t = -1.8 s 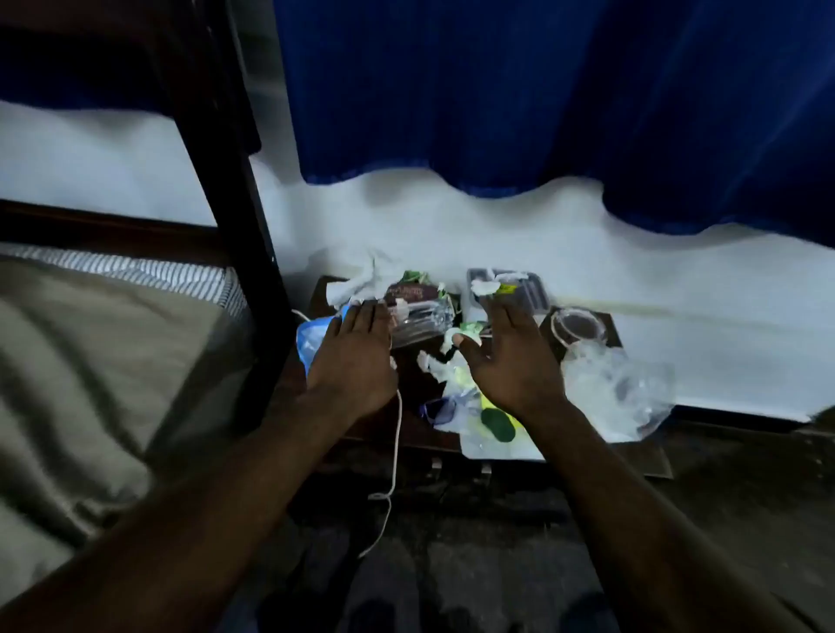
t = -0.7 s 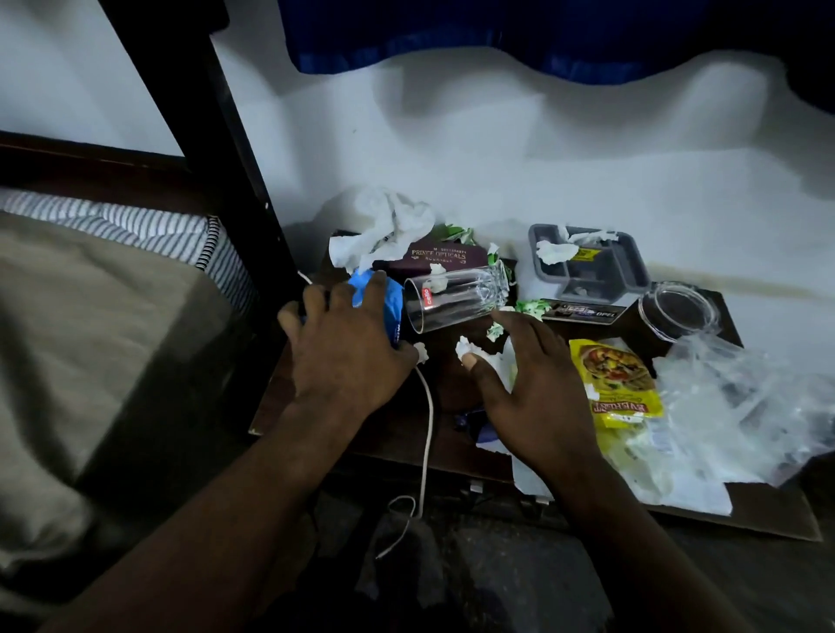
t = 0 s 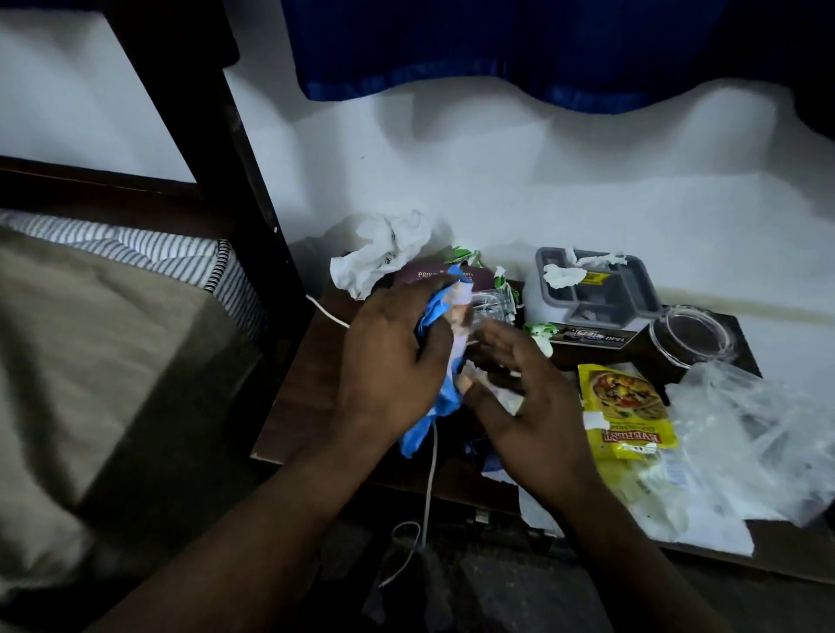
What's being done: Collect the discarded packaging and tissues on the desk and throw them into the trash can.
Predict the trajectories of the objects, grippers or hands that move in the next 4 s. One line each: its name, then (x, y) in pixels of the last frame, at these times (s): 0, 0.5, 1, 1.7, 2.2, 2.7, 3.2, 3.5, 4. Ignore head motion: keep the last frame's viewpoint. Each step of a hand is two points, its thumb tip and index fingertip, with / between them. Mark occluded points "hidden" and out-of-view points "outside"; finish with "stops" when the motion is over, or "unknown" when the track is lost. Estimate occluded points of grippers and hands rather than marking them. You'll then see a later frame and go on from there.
blue and white plastic wrapper: (444, 352) (487, 370) (488, 363) (519, 352) (572, 353) (604, 366) (779, 452) (807, 501) outside
large crumpled white tissue: (380, 252) (380, 252) (380, 252) (420, 258) (579, 301) (620, 346) (796, 400) outside outside
crumpled clear plastic bag: (754, 441) (754, 441) (754, 441) (754, 441) (754, 441) (754, 441) (754, 441) (754, 441) (704, 402)
left hand: (438, 316)/(450, 272) (486, 323)/(489, 303) (406, 288)/(396, 257) (395, 267)/(376, 246) (491, 304)/(514, 266) (487, 305)/(521, 290) (653, 358)/(645, 343) (692, 416)/(741, 401) (679, 403)/(697, 424)
right hand: (464, 377)/(481, 322) (458, 393)/(512, 302) (476, 374)/(522, 301) (503, 356)/(549, 286) (568, 348)/(593, 286) (590, 354)/(587, 309) (731, 329)/(735, 391) (744, 391)/(774, 386) (826, 470)/(785, 424)

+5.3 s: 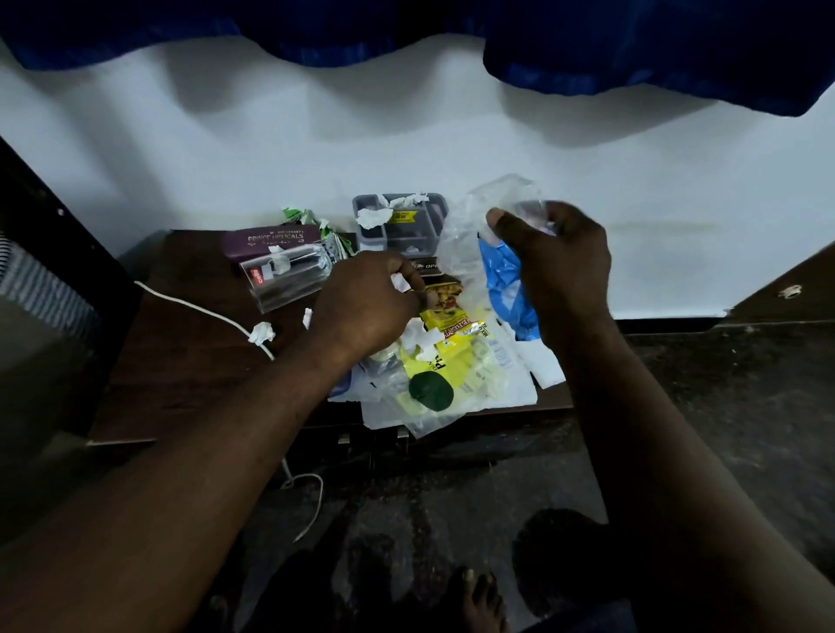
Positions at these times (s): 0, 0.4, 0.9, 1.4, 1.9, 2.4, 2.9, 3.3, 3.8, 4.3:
blue and white plastic wrapper: (506, 287) (492, 302) (471, 326) (457, 324) (510, 321) (511, 373) (491, 366) (502, 328) (522, 284) (509, 298)
large crumpled white tissue: (415, 333) (429, 328) (439, 323) (422, 334) (420, 333) (416, 334) (411, 335) (413, 333) (373, 271) (340, 250)
crumpled clear plastic bag: (483, 232) (474, 235) (482, 254) (473, 244) (495, 278) (479, 304) (466, 300) (511, 239) (517, 243) (511, 252)
yellow spice packet: (446, 308) (446, 308) (446, 308) (446, 308) (446, 308) (442, 307) (435, 301) (470, 240) (522, 161) (530, 185)
clear pouch with yellow label: (444, 378) (444, 378) (444, 378) (444, 378) (444, 378) (460, 381) (448, 385) (450, 338) (413, 260) (415, 245)
left hand: (438, 291)/(419, 294) (453, 245)/(441, 242) (464, 272)/(448, 268) (455, 281)/(448, 225) (426, 342)/(422, 306) (446, 422)/(430, 382) (407, 443)/(425, 385) (429, 348)/(429, 344) (358, 215)/(360, 218) (348, 208)/(328, 198)
right hand: (493, 207)/(516, 217) (509, 211)/(453, 228) (473, 254)/(446, 251) (435, 217)/(449, 231) (516, 243)/(524, 232) (463, 323)/(473, 319) (448, 325)/(461, 311) (470, 236)/(492, 246) (538, 200)/(563, 158) (527, 210)/(529, 225)

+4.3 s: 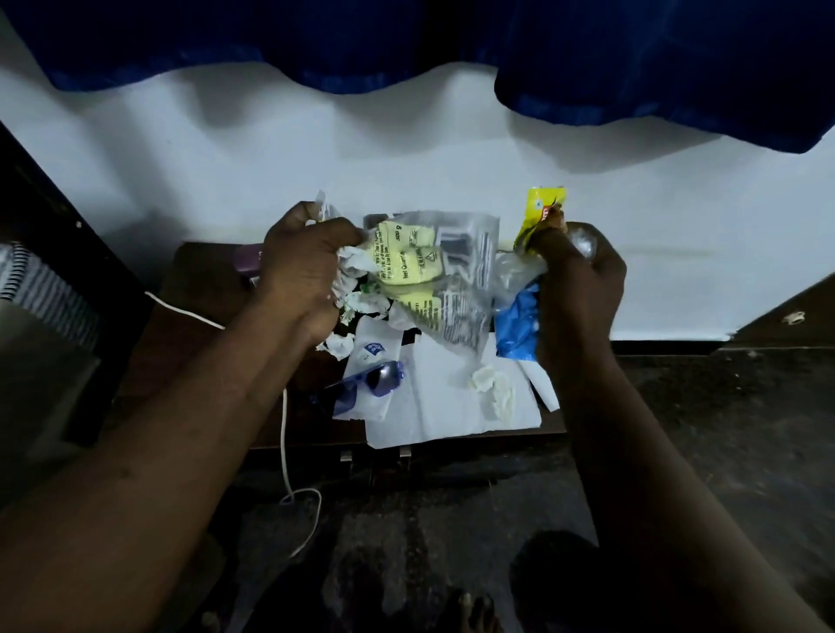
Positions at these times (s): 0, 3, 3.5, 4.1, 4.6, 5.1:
blue and white plastic wrapper: (518, 324) hidden hidden outside (686, 581) (652, 547)
crumpled clear plastic bag: (517, 271) outside (774, 573) (723, 608) (678, 552) (621, 512)
yellow spice packet: (541, 215) (808, 490) (756, 546) (719, 585) (671, 529) (636, 500)
clear pouch with yellow label: (428, 271) outside (781, 600) (716, 595) (671, 541) (637, 558)
right hand: (537, 238)/(539, 254) outside unknown

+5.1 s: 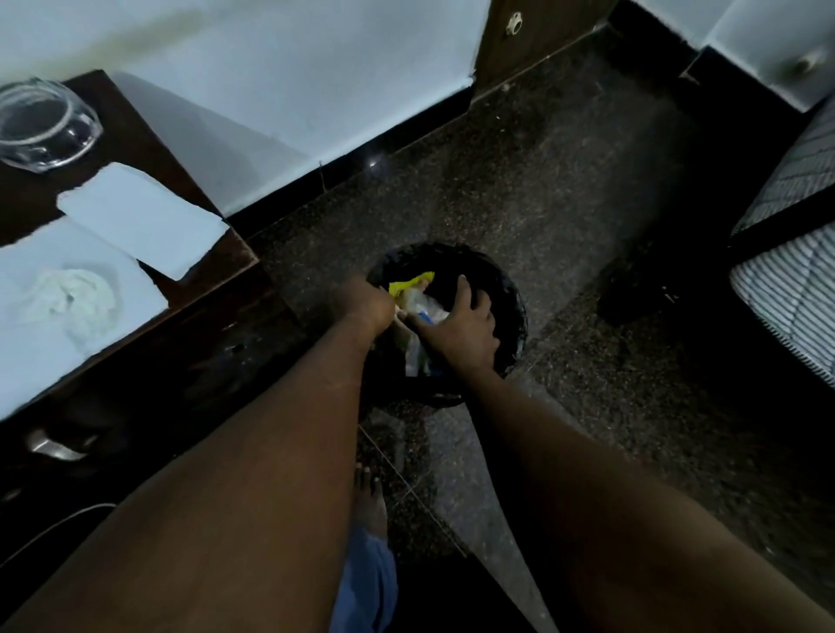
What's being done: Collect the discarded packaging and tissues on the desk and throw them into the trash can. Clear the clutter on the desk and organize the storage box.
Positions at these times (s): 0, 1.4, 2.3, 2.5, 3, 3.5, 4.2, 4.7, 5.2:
left hand: (378, 290)/(357, 291) (235, 403)/(265, 344) outside outside outside outside outside outside outside
right hand: (402, 312)/(462, 280) (283, 369)/(281, 356) outside outside outside outside outside outside outside

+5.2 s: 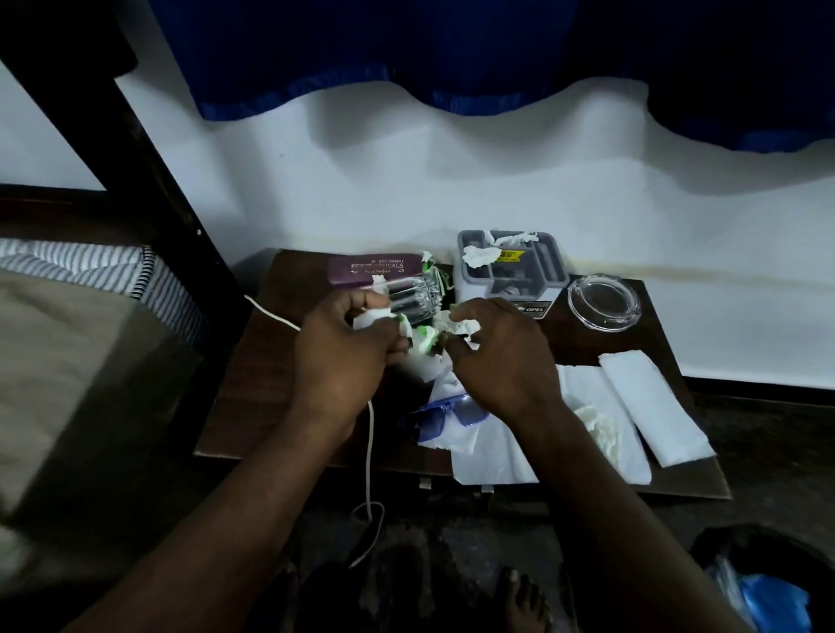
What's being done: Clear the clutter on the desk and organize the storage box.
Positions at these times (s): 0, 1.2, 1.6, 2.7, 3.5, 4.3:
small white tissue scrap: (462, 330) (460, 336) (460, 338) (444, 344) stops
small green and white wrapper scrap: (432, 268) (432, 268) (443, 277) (296, 257) hidden hidden
small white tissue scrap: (378, 283) (378, 283) (378, 283) (378, 283) (378, 283) (374, 263)
left hand: (386, 324)/(386, 307) (392, 240)/(408, 238) (422, 264)/(430, 260) (319, 259)/(317, 248) (347, 273)/(388, 266) (363, 257)/(365, 254)
right hand: (447, 335)/(447, 315) (437, 332)/(440, 332) (433, 333)/(438, 330) (413, 339)/(420, 340) stops

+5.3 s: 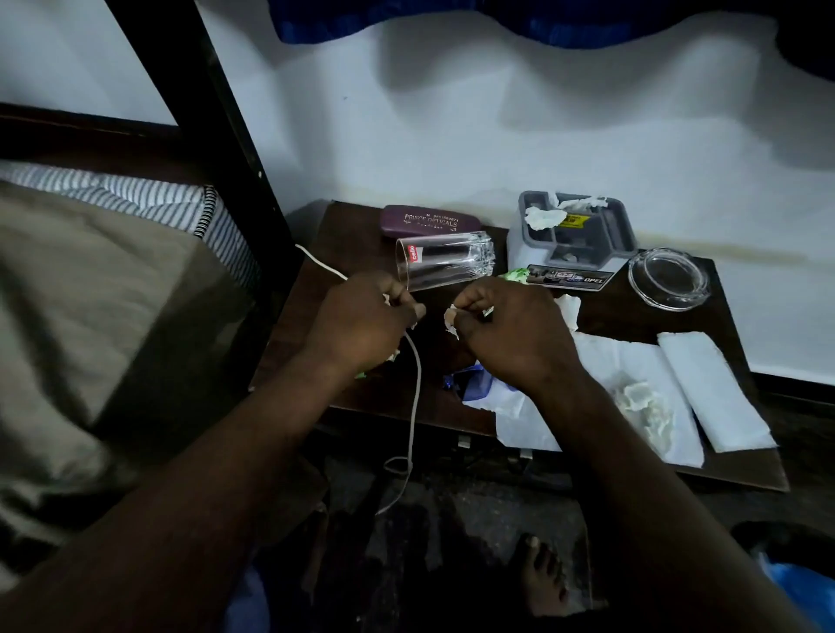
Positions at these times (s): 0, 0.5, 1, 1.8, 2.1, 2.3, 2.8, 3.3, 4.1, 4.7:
crumpled white tissue scrap: (451, 322) (451, 322) (451, 322) (458, 290) (520, 266) (552, 266) hidden hidden hidden hidden
crumpled white and green paper: (515, 275) (515, 275) (515, 275) (515, 275) (515, 275) (515, 275) (515, 275) (515, 275) (504, 274) (593, 287)
left hand: (422, 306)/(410, 312) (404, 308)/(394, 287) (429, 273)/(402, 270) (440, 259)/(455, 269) (475, 294)/(473, 300) (486, 316)/(481, 310) (501, 324)/(482, 311) (484, 312)/(487, 316) (483, 314)/(474, 312) (525, 343)/(513, 318)
right hand: (451, 309)/(456, 311) (458, 311)/(464, 313) (472, 313)/(471, 315) (451, 321)/(452, 309) (512, 270)/(527, 273) (536, 271)/(545, 255) (577, 279)/(570, 272) (546, 282)/(526, 273) (529, 251)/(549, 278) (629, 257)/(601, 269)

